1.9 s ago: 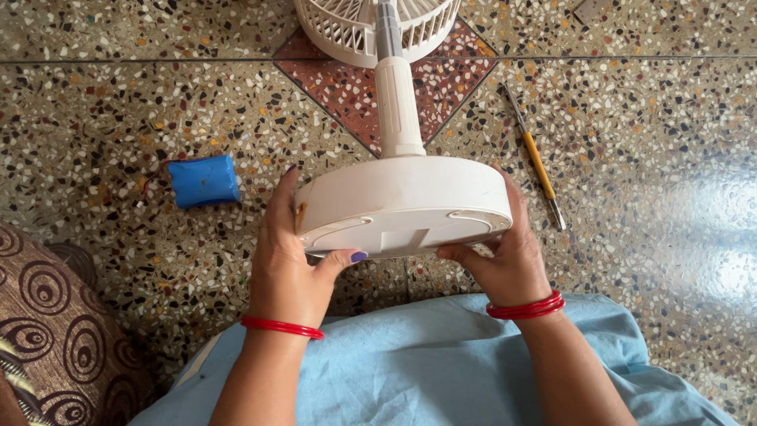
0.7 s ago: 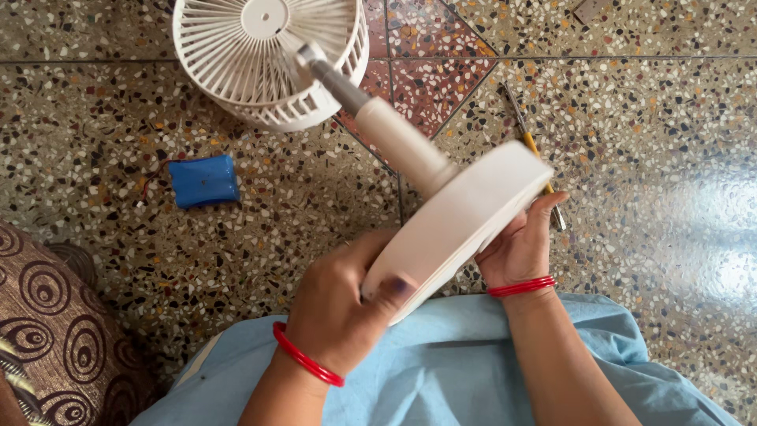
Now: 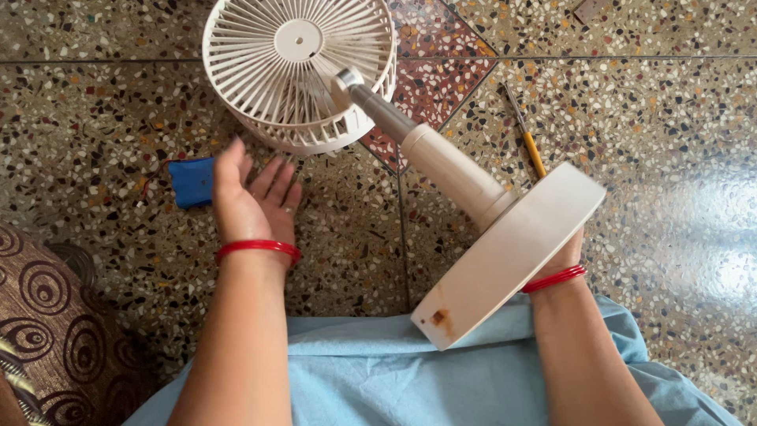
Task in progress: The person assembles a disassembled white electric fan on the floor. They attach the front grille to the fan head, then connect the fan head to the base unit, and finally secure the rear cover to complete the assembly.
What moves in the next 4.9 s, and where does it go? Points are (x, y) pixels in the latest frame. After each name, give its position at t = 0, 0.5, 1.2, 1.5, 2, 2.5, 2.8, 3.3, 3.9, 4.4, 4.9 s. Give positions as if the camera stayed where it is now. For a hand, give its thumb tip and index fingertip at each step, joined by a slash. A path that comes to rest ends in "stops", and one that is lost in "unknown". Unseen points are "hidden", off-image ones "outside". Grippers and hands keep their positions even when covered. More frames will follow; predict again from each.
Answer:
white folding electric fan: (426, 160) (444, 148) (415, 156) (509, 172) (463, 162) (390, 173) (387, 181) (387, 181) (394, 169) stops
left hand: (241, 137)/(250, 150) (268, 114)/(262, 111) (276, 181)/(199, 142) (357, 228)/(305, 186) (374, 240)/(340, 185) (258, 188)/(301, 183) (283, 188)/(316, 178) (274, 185)/(305, 178) (353, 208)/(312, 167) (354, 211)/(318, 171) (304, 183)/(310, 162)
right hand: (573, 191)/(542, 195) (590, 170)/(553, 169) (588, 178)/(538, 169) (604, 153)/(547, 139) (600, 140)/(527, 122) (488, 161)/(460, 154) (480, 165)/(456, 164) (446, 188)/(462, 166) (440, 193)/(465, 159) (440, 199)/(463, 171) (478, 97)/(463, 132)

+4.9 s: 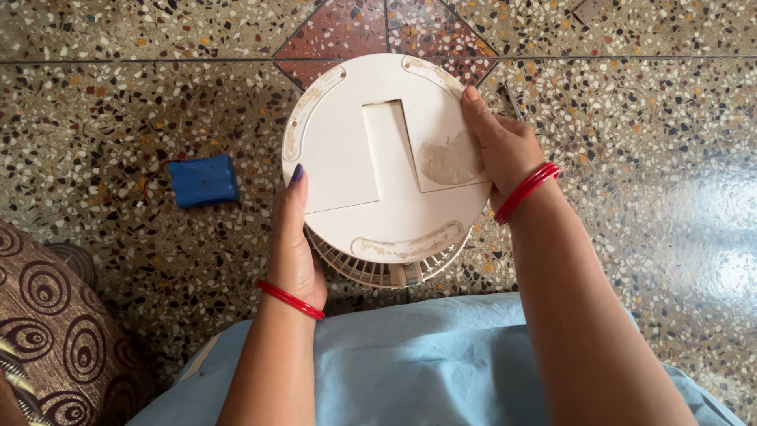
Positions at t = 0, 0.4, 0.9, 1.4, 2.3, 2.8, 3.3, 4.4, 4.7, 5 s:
white folding electric fan: (388, 163) (394, 177) (391, 179) (394, 181) (399, 188) (394, 196) (351, 176) (357, 157) (359, 160) (361, 165)
left hand: (299, 179)/(305, 159) (305, 182)/(311, 169) (305, 179)/(317, 170) (307, 182)/(319, 172) (264, 190)/(305, 187) (332, 199)/(310, 181) (371, 205)/(316, 170) (380, 234)/(378, 184) (403, 269)/(369, 193) (270, 193)/(244, 188)
right hand: (473, 94)/(459, 129) (479, 116)/(464, 129) (417, 102)/(456, 122) (399, 101)/(452, 65) (392, 133)/(470, 91) (457, 133)/(500, 89) (443, 175)/(416, 154) (450, 208)/(450, 206) (447, 223)/(458, 227) (503, 185)/(495, 174)

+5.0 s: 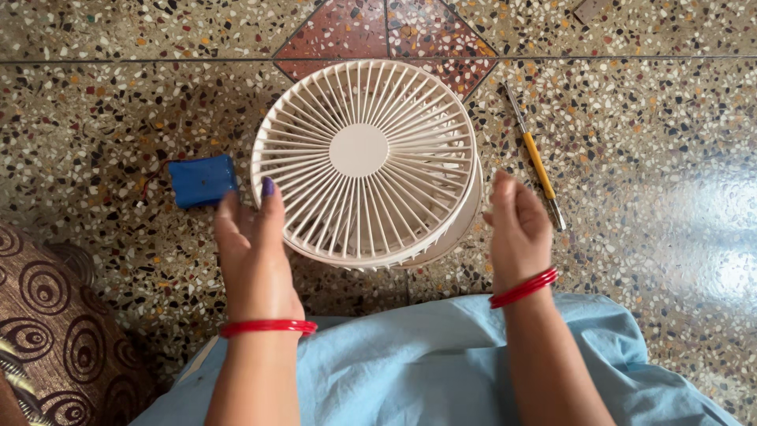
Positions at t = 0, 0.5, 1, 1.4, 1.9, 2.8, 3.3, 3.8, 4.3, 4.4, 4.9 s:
white folding electric fan: (364, 162) (377, 175) (383, 186) (386, 185) (387, 185) (412, 177) (433, 155) (421, 143) (402, 143) (386, 141) (338, 168)
left hand: (274, 189)/(247, 185) (335, 203)/(317, 182) (345, 219)/(312, 184) (297, 177)/(309, 164) (269, 187)/(290, 172) (379, 227)/(369, 203) (412, 221)/(355, 177) (405, 237)/(352, 179) (355, 213)/(285, 174) (309, 208)/(237, 184) (207, 196)/(127, 172)
right hand: (506, 182)/(498, 172) (528, 172)/(464, 156) (530, 179)/(485, 154) (541, 176)/(510, 161) (488, 175)/(486, 172) (510, 164)/(466, 163) (534, 164)/(493, 145) (512, 172)/(450, 157) (523, 172)/(467, 150) (546, 164)/(487, 142) (589, 157)/(574, 157)

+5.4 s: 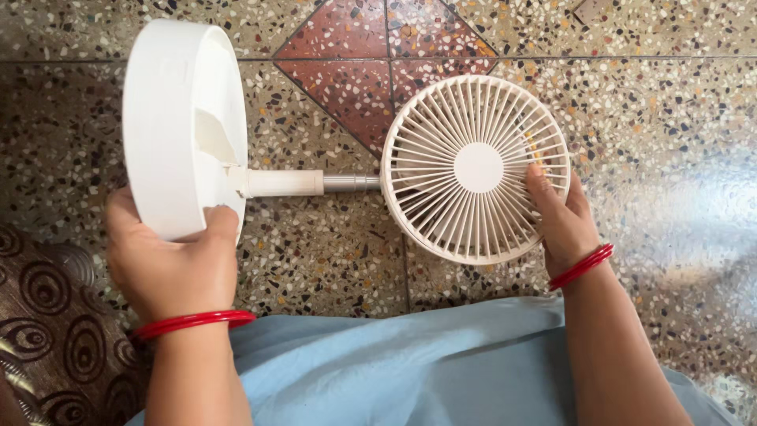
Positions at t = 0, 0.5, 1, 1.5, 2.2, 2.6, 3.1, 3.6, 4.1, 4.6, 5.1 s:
white folding electric fan: (343, 181) (356, 184) (356, 188) (360, 166) (355, 175) (355, 174) (357, 173) (359, 164) (368, 164) (451, 154) (396, 175)
left hand: (217, 202)/(163, 186) (253, 208)/(201, 183) (253, 217)/(203, 197) (236, 221)/(187, 195) (251, 207)/(211, 189) (243, 180)/(144, 132) (247, 179)/(211, 170) (235, 169)/(206, 167) (242, 222)/(213, 205) (292, 233)/(252, 209) (272, 236)/(241, 215)
right hand: (536, 172)/(537, 158) (532, 175)/(528, 164) (527, 180)/(518, 166) (573, 157)/(570, 131) (533, 181)/(534, 167) (553, 176)/(534, 187) (558, 175)/(544, 179) (563, 172)/(547, 182) (580, 180)/(557, 166) (587, 206)/(638, 146) (618, 188)/(575, 163)

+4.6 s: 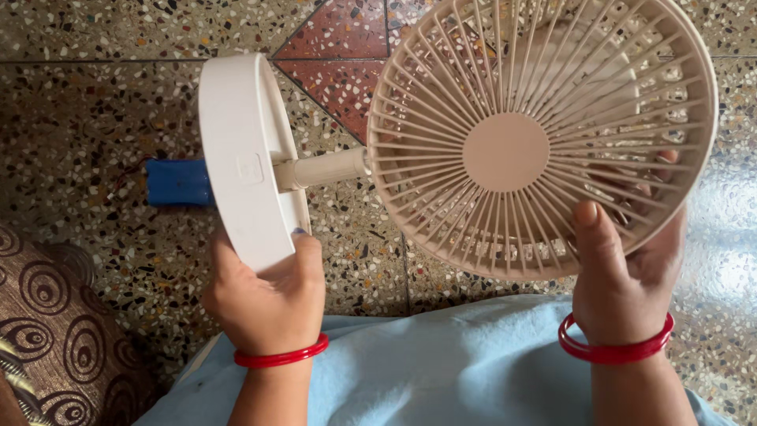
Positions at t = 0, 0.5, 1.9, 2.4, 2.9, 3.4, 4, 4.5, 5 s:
white folding electric fan: (455, 154) (400, 175) (404, 184) (406, 193) (410, 193) (414, 190) (415, 190) (432, 199) (430, 199)
left hand: (296, 231)/(256, 207) (275, 234)/(244, 212) (317, 214)/(338, 200) (335, 206)/(294, 168) (337, 206)/(303, 168) (332, 183)/(288, 143) (320, 160)/(326, 140) (328, 191)/(302, 179) (332, 190)/(344, 177)
right hand: (592, 208)/(644, 149) (622, 191)/(580, 164) (483, 214)/(491, 186) (480, 213)/(507, 162) (483, 212)/(502, 166) (489, 225)/(527, 193) (485, 234)/(475, 214) (545, 209)/(501, 194) (535, 209)/(499, 199)

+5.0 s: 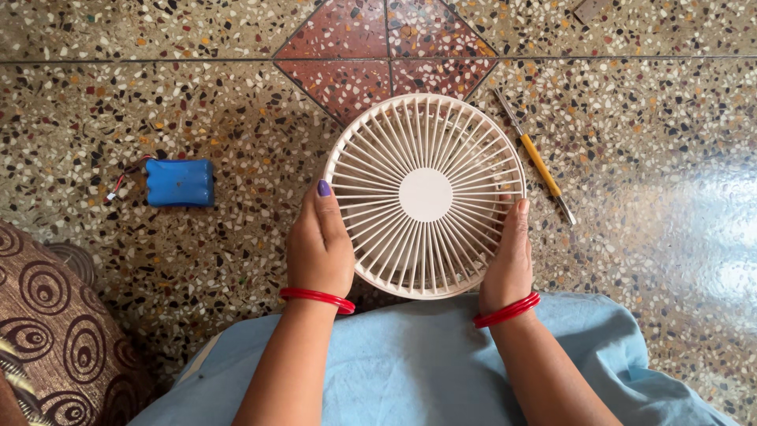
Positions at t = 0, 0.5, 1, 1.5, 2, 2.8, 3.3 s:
white folding electric fan: (425, 196) (426, 196) (426, 197) (425, 196) (424, 193) (413, 203) (405, 200)
left hand: (326, 188)/(338, 174) (333, 189)/(333, 162) (335, 218)/(329, 211) (333, 199)/(344, 180) (336, 199)/(330, 168) (325, 219)/(311, 191) (322, 221)/(297, 194)
right hand: (530, 205)/(494, 196) (524, 210)/(511, 197) (539, 205)/(527, 199) (521, 208)/(489, 203) (514, 201)/(502, 192) (502, 198)/(495, 171) (490, 183)/(490, 158)

